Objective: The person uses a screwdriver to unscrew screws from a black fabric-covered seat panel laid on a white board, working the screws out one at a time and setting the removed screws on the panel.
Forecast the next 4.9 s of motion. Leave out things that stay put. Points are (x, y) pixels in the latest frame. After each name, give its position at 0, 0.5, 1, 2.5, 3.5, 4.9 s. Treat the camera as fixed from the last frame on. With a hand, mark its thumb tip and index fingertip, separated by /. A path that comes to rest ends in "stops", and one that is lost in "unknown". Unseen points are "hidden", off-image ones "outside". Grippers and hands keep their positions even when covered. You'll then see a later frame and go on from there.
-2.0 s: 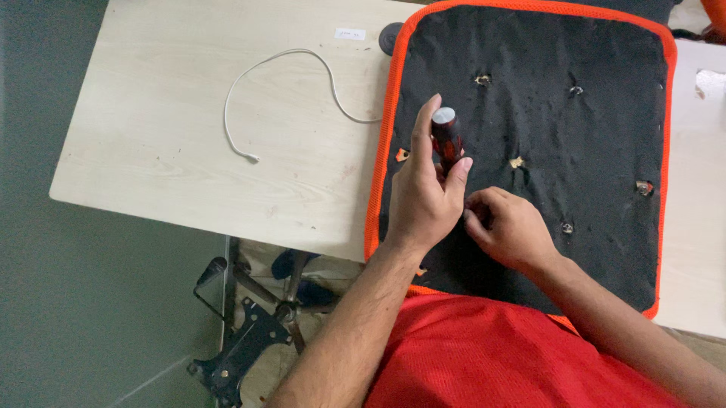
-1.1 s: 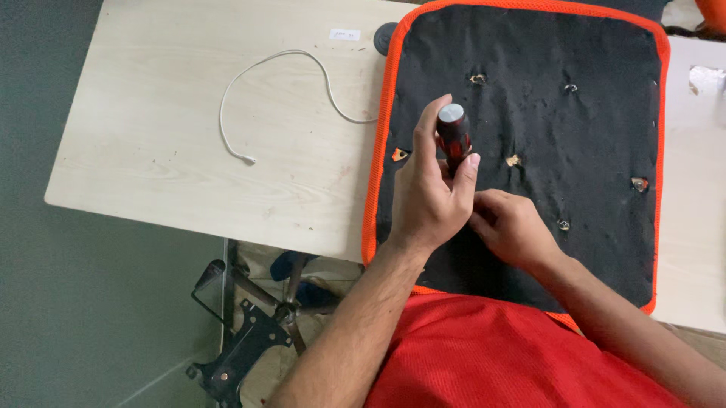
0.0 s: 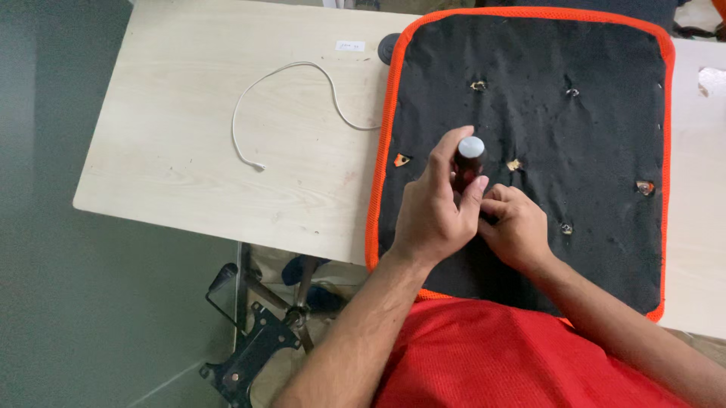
red and black screwdriver: (468, 162) (482, 179) (477, 167) (444, 143) (426, 126) (421, 144)
left hand: (483, 175)/(462, 128) (490, 190)/(476, 147) (526, 195)/(481, 142) (467, 140)/(454, 116) (439, 126)/(423, 99) (427, 139)/(418, 113)
right hand: (473, 217)/(474, 207) (474, 209)/(472, 202) (472, 216)/(469, 207) (470, 215)/(474, 205) (465, 204)/(473, 196) (466, 209)/(472, 201)

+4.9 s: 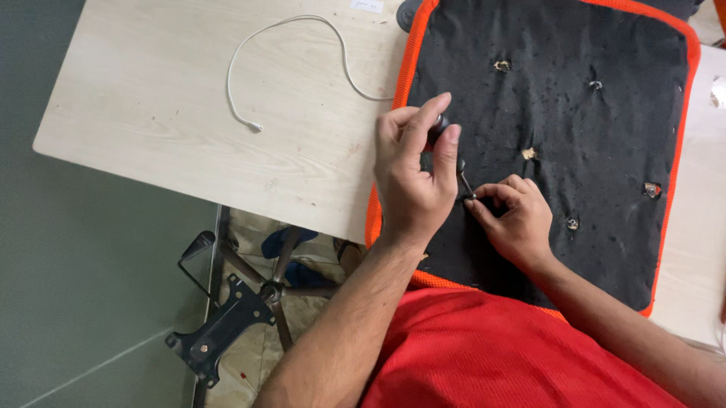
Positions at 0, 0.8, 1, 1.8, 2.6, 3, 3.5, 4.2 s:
red and black screwdriver: (444, 134) (426, 145) (427, 141) (438, 131) (438, 146) stops
left hand: (451, 130)/(444, 100) (436, 139)/(420, 113) (441, 135)/(425, 111) (455, 129)/(429, 98) (448, 149)/(438, 109) (437, 143)/(430, 110) (438, 146)/(431, 115) (451, 142)/(430, 115)

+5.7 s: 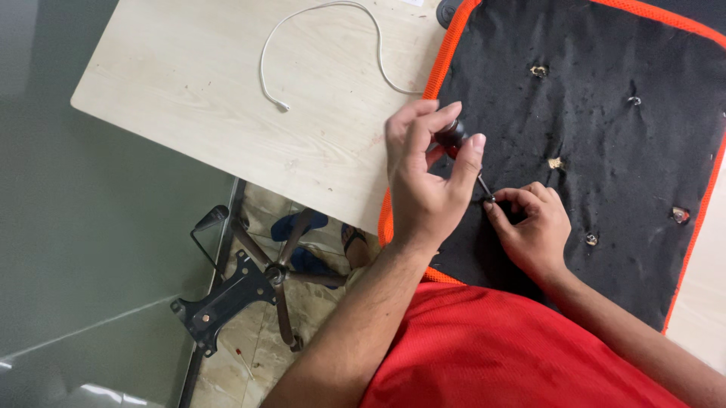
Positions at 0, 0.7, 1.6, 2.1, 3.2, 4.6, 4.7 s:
red and black screwdriver: (456, 141) (456, 151) (463, 165) (480, 161) (492, 123) (525, 149) (530, 151)
small metal screw: (492, 199) (489, 198) (483, 192) (482, 187) (471, 190) hidden hidden
left hand: (474, 142)/(454, 111) (474, 141)/(457, 120) (477, 149)/(455, 134) (475, 148)/(457, 119) (508, 127)/(493, 100) (547, 164)/(545, 117) (557, 166)/(555, 118)
right hand: (488, 206)/(497, 200) (487, 203)/(495, 197) (482, 196)/(489, 191) (480, 194)/(489, 186) (470, 197)/(479, 189) (474, 204)/(481, 200) (475, 205)/(483, 200)

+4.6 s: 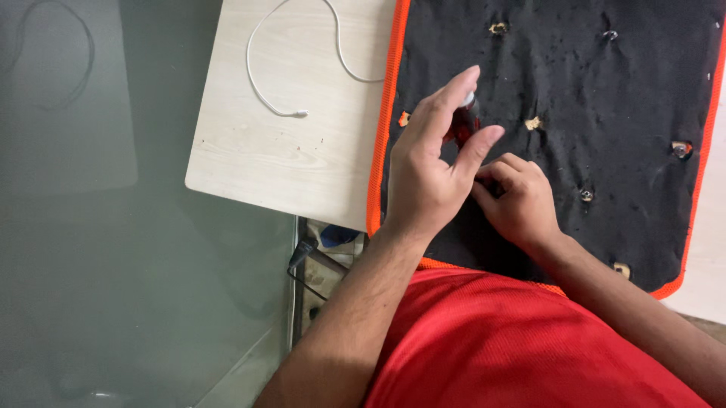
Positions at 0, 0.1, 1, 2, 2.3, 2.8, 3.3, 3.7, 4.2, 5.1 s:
red and black screwdriver: (465, 120) (473, 120) (600, 71) (672, 113) (688, 119) (689, 138) outside (716, 173) outside hidden
left hand: (499, 129)/(472, 80) (513, 129)/(485, 78) (615, 80)/(611, 38) (679, 126)/(697, 81) (689, 134)/(716, 91) (691, 155)/(712, 117) (689, 169)/outside outside outside outside
right hand: (472, 186)/(478, 180) (474, 187)/(481, 180) (549, 191)/(560, 176) (581, 213)/(588, 198) (582, 211)/(589, 198) (585, 214)/(588, 192) (581, 210)/(593, 197) (584, 208)/(592, 195) (579, 207)/(596, 188) (576, 214)/(590, 191)

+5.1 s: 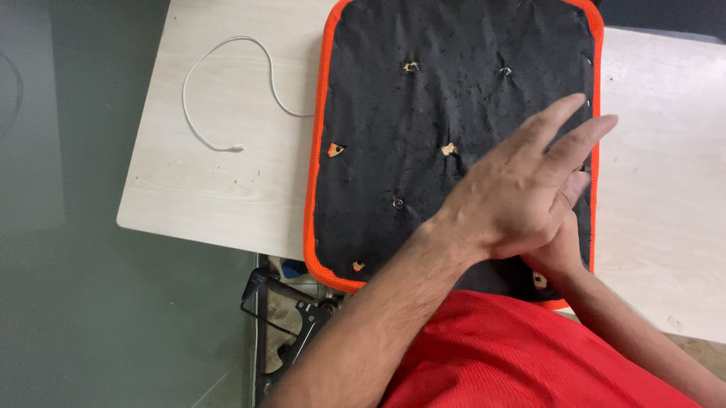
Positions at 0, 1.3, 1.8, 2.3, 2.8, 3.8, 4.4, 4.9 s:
red and black screwdriver: hidden hidden hidden (547, 175) (534, 160) hidden hidden (511, 154)
left hand: (605, 182)/(598, 120) (629, 203)/(618, 151) (625, 199)/(612, 148) (584, 186)/(567, 136) (562, 170)/(529, 147) (572, 197)/(562, 145) (544, 169)/(546, 99) (530, 166)/(531, 105)
right hand: (506, 220)/(515, 199) (532, 199)/(532, 189) (517, 200)/(521, 189) (506, 216)/(513, 208) (502, 218)/(510, 203) (499, 215)/(506, 209) (504, 210)/(505, 198) (501, 213)/(510, 201)

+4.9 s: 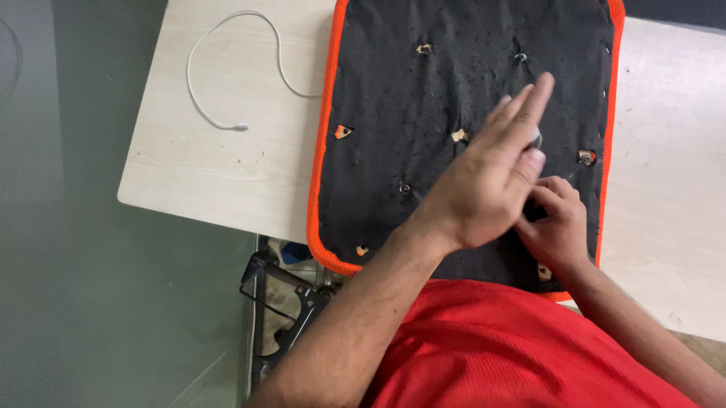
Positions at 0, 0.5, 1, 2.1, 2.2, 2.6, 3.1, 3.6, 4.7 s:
red and black screwdriver: (533, 142) (547, 148) (540, 159) (507, 147) (502, 149) (498, 150) (490, 158) (538, 155) (532, 176)
left hand: (553, 155)/(558, 90) (553, 157)/(558, 102) (555, 157)/(550, 94) (517, 138)/(510, 86) (529, 144)/(520, 110) (505, 147)/(507, 97) (495, 155)/(474, 98) (546, 159)/(536, 116) (569, 186)/(548, 133)

